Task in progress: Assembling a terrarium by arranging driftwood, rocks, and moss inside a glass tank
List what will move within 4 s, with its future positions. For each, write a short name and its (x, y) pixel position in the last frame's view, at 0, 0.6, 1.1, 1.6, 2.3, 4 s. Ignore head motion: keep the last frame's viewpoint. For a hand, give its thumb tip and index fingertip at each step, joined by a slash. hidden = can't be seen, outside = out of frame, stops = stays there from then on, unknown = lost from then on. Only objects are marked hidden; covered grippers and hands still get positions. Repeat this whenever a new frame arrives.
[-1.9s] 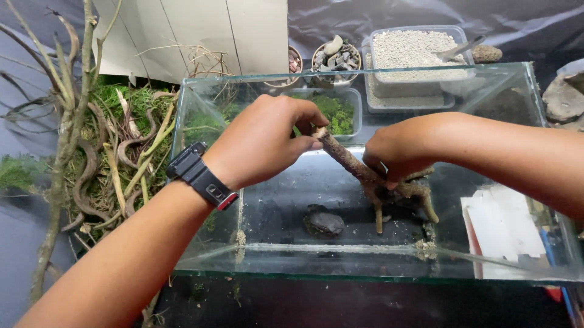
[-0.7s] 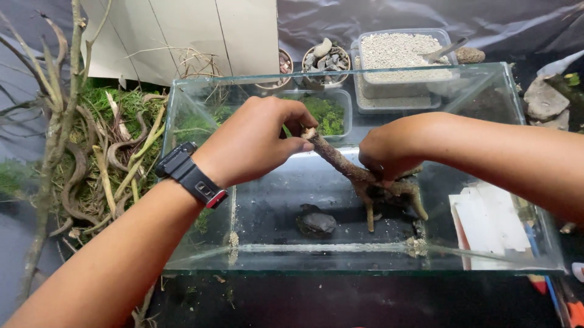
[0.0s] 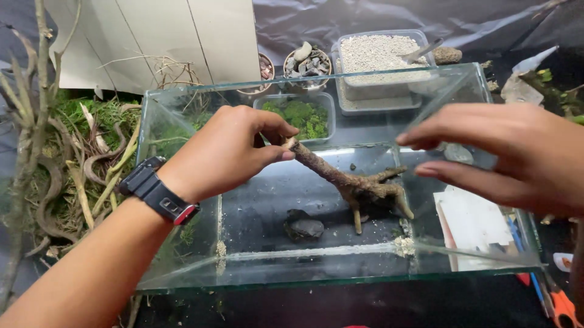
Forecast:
forked driftwood branch: (343, 181) (348, 179) (347, 179) (349, 180) (290, 165) (243, 166)
left hand: (292, 155)/(296, 139) (296, 155)/(299, 141) (296, 156)/(298, 141) (311, 169)/(309, 151) (240, 150)/(242, 144) (196, 136)/(188, 129)
right hand: (421, 176)/(402, 144) (460, 199)/(449, 186) (461, 202)/(447, 187) (460, 205)/(449, 188) (467, 207)/(448, 193) outside

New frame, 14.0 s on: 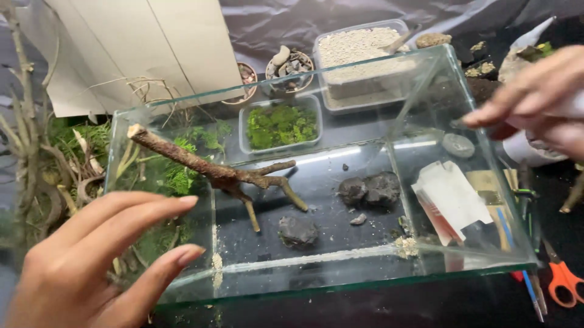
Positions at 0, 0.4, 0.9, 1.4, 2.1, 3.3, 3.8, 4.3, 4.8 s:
white glue bottle: (538, 118) (344, 115) (309, 110) (309, 111) hidden (314, 164) (308, 134) (316, 100) (567, 56)
left hand: (196, 250)/(189, 202) (281, 183)/(274, 76) (303, 118)/(316, 110) (298, 92)/(270, 127) (321, 141)/(298, 151) (311, 179)/(294, 156) (318, 134)/(320, 129) (309, 92)/(315, 72) (260, 215)/(262, 182)
right hand: (517, 121)/(516, 101) (340, 144)/(313, 131) (323, 138)/(310, 147) (312, 134)/(308, 136) (326, 147)/(319, 140) (307, 192)/(288, 175) (311, 168)/(302, 169) (322, 136)/(310, 121) (555, 57)/(544, 41)

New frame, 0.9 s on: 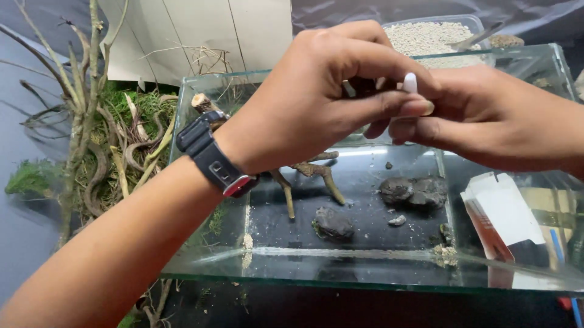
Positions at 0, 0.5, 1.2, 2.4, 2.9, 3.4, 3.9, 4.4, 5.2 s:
white glue bottle: (410, 91) (402, 95) hidden (401, 154) (414, 122) (451, 82) outside outside (580, 128)
left hand: (420, 97)/(433, 89) (429, 66)/(377, 103) (413, 127)/(389, 134) (392, 166)/(373, 140) (431, 116)/(429, 112) (463, 63)/(462, 44) (335, 196)/(333, 163) (319, 192)/(322, 158) (322, 190)/(327, 158)
right hand: (410, 124)/(389, 134) (392, 120)/(386, 122) (396, 137)/(387, 129) (389, 178)/(367, 158) (397, 154)/(380, 155) (418, 121)/(406, 104) outside outside outside

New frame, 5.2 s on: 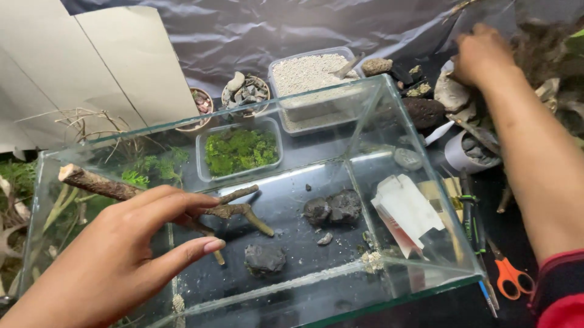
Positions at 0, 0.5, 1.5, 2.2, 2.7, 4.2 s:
bluish white glue bottle: (454, 56) (452, 52) (452, 325) (423, 311) (416, 308) (366, 179)
left hand: (216, 248)/(221, 210) (217, 248)/(221, 212) (309, 229)/(346, 175) (312, 212)/(355, 192) (312, 220)/(357, 191) outside
right hand: (454, 60)/(461, 45) (458, 51)/(470, 39) outside/(451, 304) (427, 315)/(427, 299) (421, 308)/(417, 292) (343, 180)/(338, 185)

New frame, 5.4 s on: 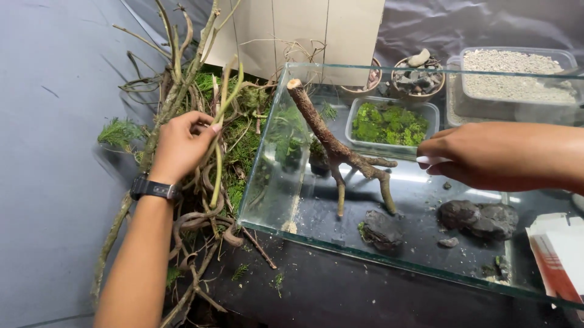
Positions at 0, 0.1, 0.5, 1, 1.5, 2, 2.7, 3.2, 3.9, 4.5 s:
bluish white glue bottle: (433, 161) (433, 161) (434, 161) (432, 161) (433, 159) (434, 159) (399, 153) (356, 150) (367, 150) (367, 152)
green forked twig: (219, 132) (217, 132) (214, 130) (215, 116) (211, 90) stops
tan stick: (224, 93) (222, 93) (232, 104) (241, 111) (241, 111) (241, 111) (241, 111) (241, 111) hidden hidden
left hand: (219, 126)/(218, 125) (212, 125)/(211, 124) (218, 128)/(208, 125) (243, 126)/(225, 103) (254, 121)/(258, 125) (254, 120)/(258, 126) (255, 108)/(261, 100) (264, 94)/(261, 80) (302, 108)/(298, 118) (300, 94)/(298, 107)
right hand: (427, 173)/(448, 178) (429, 171)/(445, 174) (428, 178)/(450, 175) (424, 178)/(447, 175) (426, 177)/(448, 175) (427, 175)/(452, 176) (393, 176)/(408, 165) (360, 168)/(356, 164) (373, 169)/(377, 168) (367, 176)/(378, 165)

